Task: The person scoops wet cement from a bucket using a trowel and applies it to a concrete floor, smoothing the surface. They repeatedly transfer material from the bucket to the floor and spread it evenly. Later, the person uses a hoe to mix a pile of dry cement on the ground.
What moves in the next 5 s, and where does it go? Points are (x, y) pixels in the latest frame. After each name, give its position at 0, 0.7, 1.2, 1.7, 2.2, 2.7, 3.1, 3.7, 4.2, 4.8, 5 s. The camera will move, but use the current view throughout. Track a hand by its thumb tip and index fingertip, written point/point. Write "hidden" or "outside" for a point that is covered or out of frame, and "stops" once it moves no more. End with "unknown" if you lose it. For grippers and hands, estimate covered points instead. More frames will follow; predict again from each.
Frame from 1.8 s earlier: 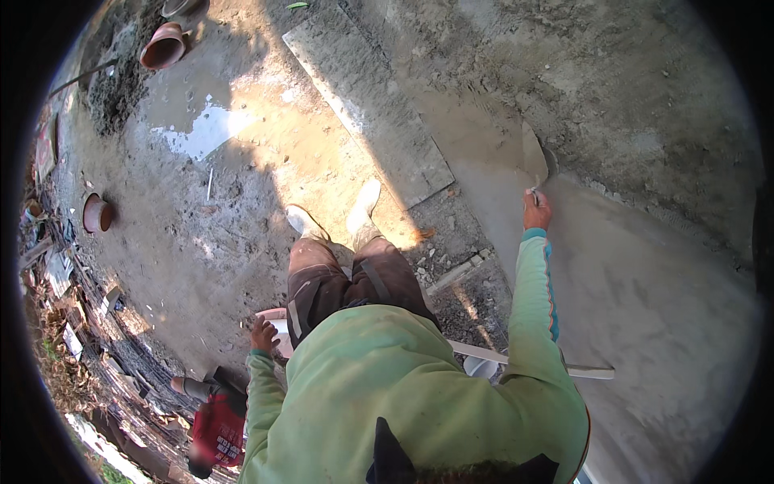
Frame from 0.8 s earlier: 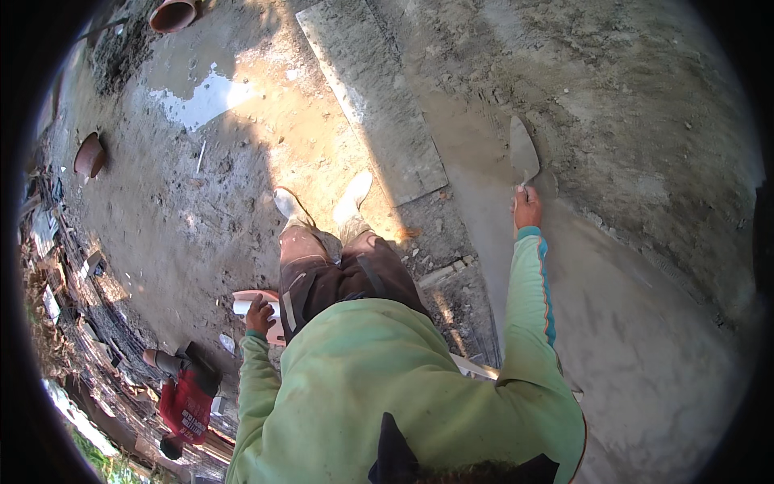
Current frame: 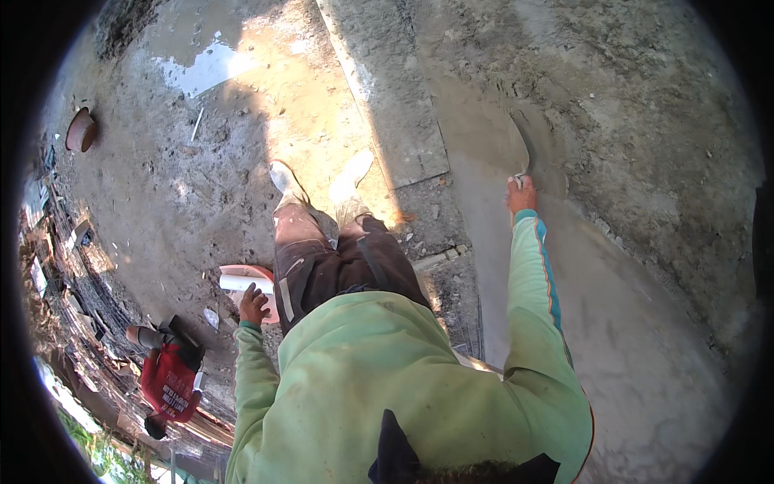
metal trowel with wooden handle: (520, 154) (532, 145) (563, 178) (569, 214) (557, 178) (501, 170) (530, 119) (577, 176) (508, 151) (494, 130) (488, 136)
left hand: (260, 295)/(253, 282) (260, 266)/(252, 253) (260, 261)/(254, 244) (254, 248)/(251, 235) (260, 243)/(257, 229) (274, 286)/(269, 275) (260, 261)/(252, 248) (288, 287)/(285, 275) (262, 301)/(256, 290) (266, 314)/(257, 301) (270, 317)/(263, 302)
right hand: (510, 182)/(515, 181) (516, 170)/(526, 165) (545, 207)/(550, 200) (552, 244)/(552, 236) (542, 210)/(539, 210) (496, 191)/(502, 189) (520, 143)/(521, 143) (552, 200)/(549, 195) (506, 171)/(502, 174) (493, 147)/(488, 150) (488, 152)/(485, 157)

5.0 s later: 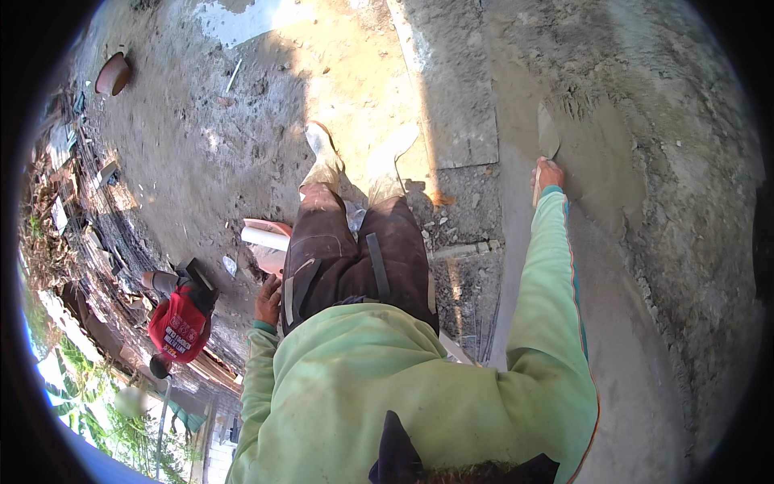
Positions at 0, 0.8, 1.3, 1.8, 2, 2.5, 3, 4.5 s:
metal trowel with wooden handle: (548, 140) (467, 243) (451, 211) (464, 161) (477, 141) (468, 48) (408, 19) (410, 19)
right hand: (544, 158)/(539, 161) (455, 261)/(456, 260) (425, 233)/(428, 233) (455, 172)/(450, 174) (466, 149)/(463, 151) (458, 52)/(459, 56) (424, 35)/(422, 36) (432, 27)/(429, 32)

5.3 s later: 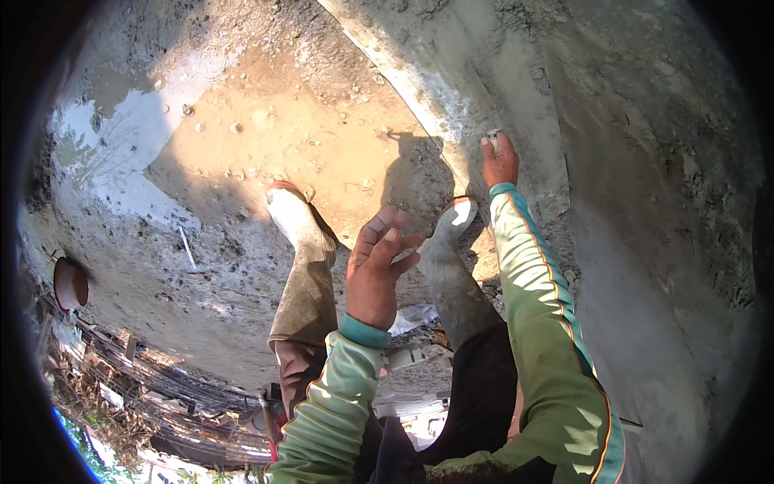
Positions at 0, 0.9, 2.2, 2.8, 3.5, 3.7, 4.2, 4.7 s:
metal trowel with wooden handle: (489, 109) (544, 110) (580, 109) (438, 37) outside (324, 70) (516, 63) outside
left hand: (389, 232)/(393, 213) (402, 227)/(404, 210) (406, 228)/(410, 210) (375, 230)/(383, 210) (373, 227)/(380, 206) (374, 221)/(381, 201) (390, 218)/(397, 198) (383, 228)/(388, 210)
right hand: (487, 139)/(498, 133) (537, 133)/(539, 133) (577, 140)/(579, 138) (461, 63)/(466, 60) outside (377, 78)/(376, 72) (526, 112)/(530, 102) outside

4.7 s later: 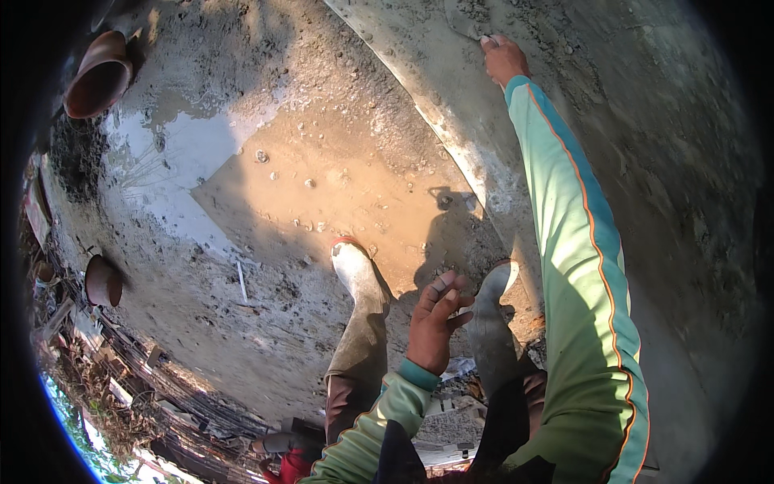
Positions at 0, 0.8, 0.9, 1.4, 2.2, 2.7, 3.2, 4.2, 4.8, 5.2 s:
metal trowel with wooden handle: (467, 21) (530, 40) (507, 48) (557, 88) (597, 210) (567, 98) (560, 72) (488, 182) stops
left hand: (451, 292)/(453, 276) (465, 288)/(465, 268) (460, 283)/(463, 269) (459, 286)/(458, 271) (463, 287)/(462, 271) (469, 286)/(469, 272) (460, 283)/(462, 265) (437, 351)/(421, 328) (337, 464)/(337, 444) (296, 478)/(298, 450)
right hand: (484, 42)/(490, 42) (548, 84)/(550, 83) (509, 89)/(513, 89) (548, 113)/(546, 120) (591, 239)/(595, 236) (568, 127)/(573, 125) (561, 100)/(560, 100) (512, 360)/(517, 346) (535, 406)/(538, 379) (442, 439)/(443, 426)

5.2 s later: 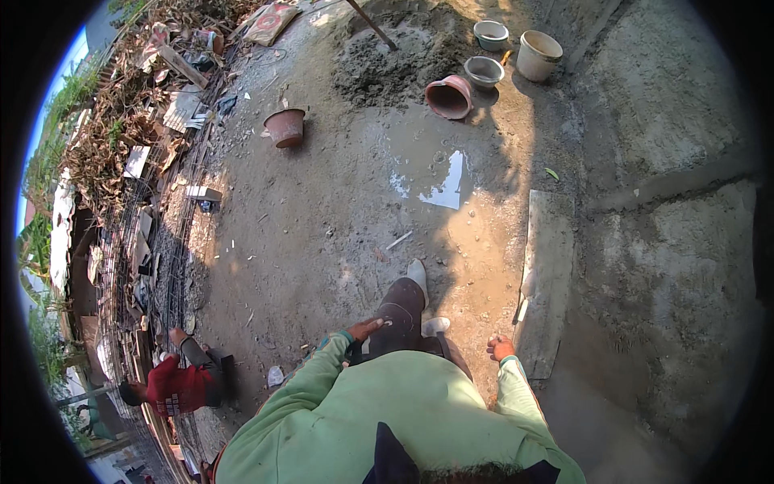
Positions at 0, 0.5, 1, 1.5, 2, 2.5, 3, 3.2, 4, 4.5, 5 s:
left hand: (378, 323)/(378, 319) (324, 269)/(321, 265) (272, 186)/(267, 186) (256, 162)/(256, 168) (254, 123)/(254, 129) (284, 86)/(294, 88) (298, 70)/(301, 68) (300, 56)/(303, 56) (337, 6)/outside (341, 73)/(344, 76) (328, 126)/(336, 125)
right hand: (490, 339)/(490, 335) (477, 305)/(478, 304) (422, 244)/(425, 244) (360, 106)/(368, 108) (330, 110)/(339, 115) (296, 104)/(304, 105) (315, 97)/(315, 102) (313, 92)/(316, 96) (326, 84)/(330, 88) (336, 125)/(341, 134) (349, 185)/(351, 189)

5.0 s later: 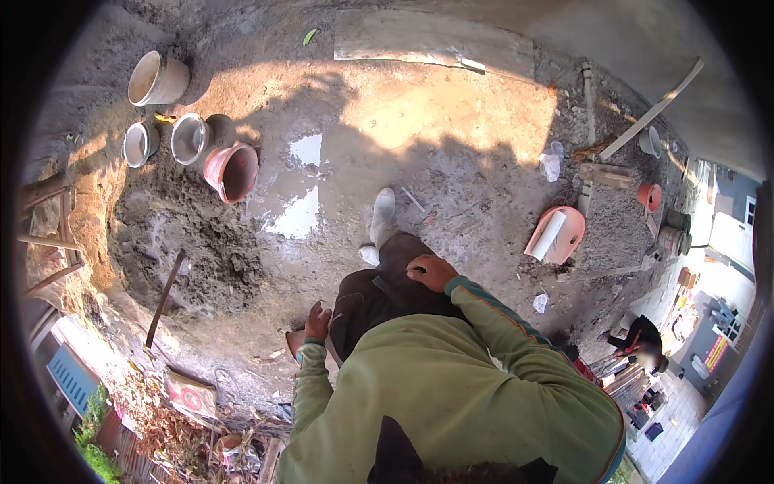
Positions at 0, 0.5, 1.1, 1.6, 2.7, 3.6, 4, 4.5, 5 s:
metal trowel with wooden handle: (451, 59) (451, 59) (451, 59) (427, 98) (311, 178) (351, 167) (356, 144) (411, 123) (408, 135)
left hand: (325, 312)/(317, 301) (394, 327)/(383, 322) (464, 207)/(444, 202) (434, 175)/(426, 179) (367, 218)/(377, 216) (367, 214)/(375, 211) (374, 205)/(383, 203) (380, 197)/(388, 196) (381, 195)/(388, 194)
right hand: (412, 275)/(412, 270) (507, 196)/(510, 193) (470, 67)/(469, 53) (445, 110)/(447, 107) (330, 184)/(333, 177) (373, 179)/(378, 176) (374, 158)/(379, 155) (425, 139)/(430, 140) (421, 155)/(426, 153)

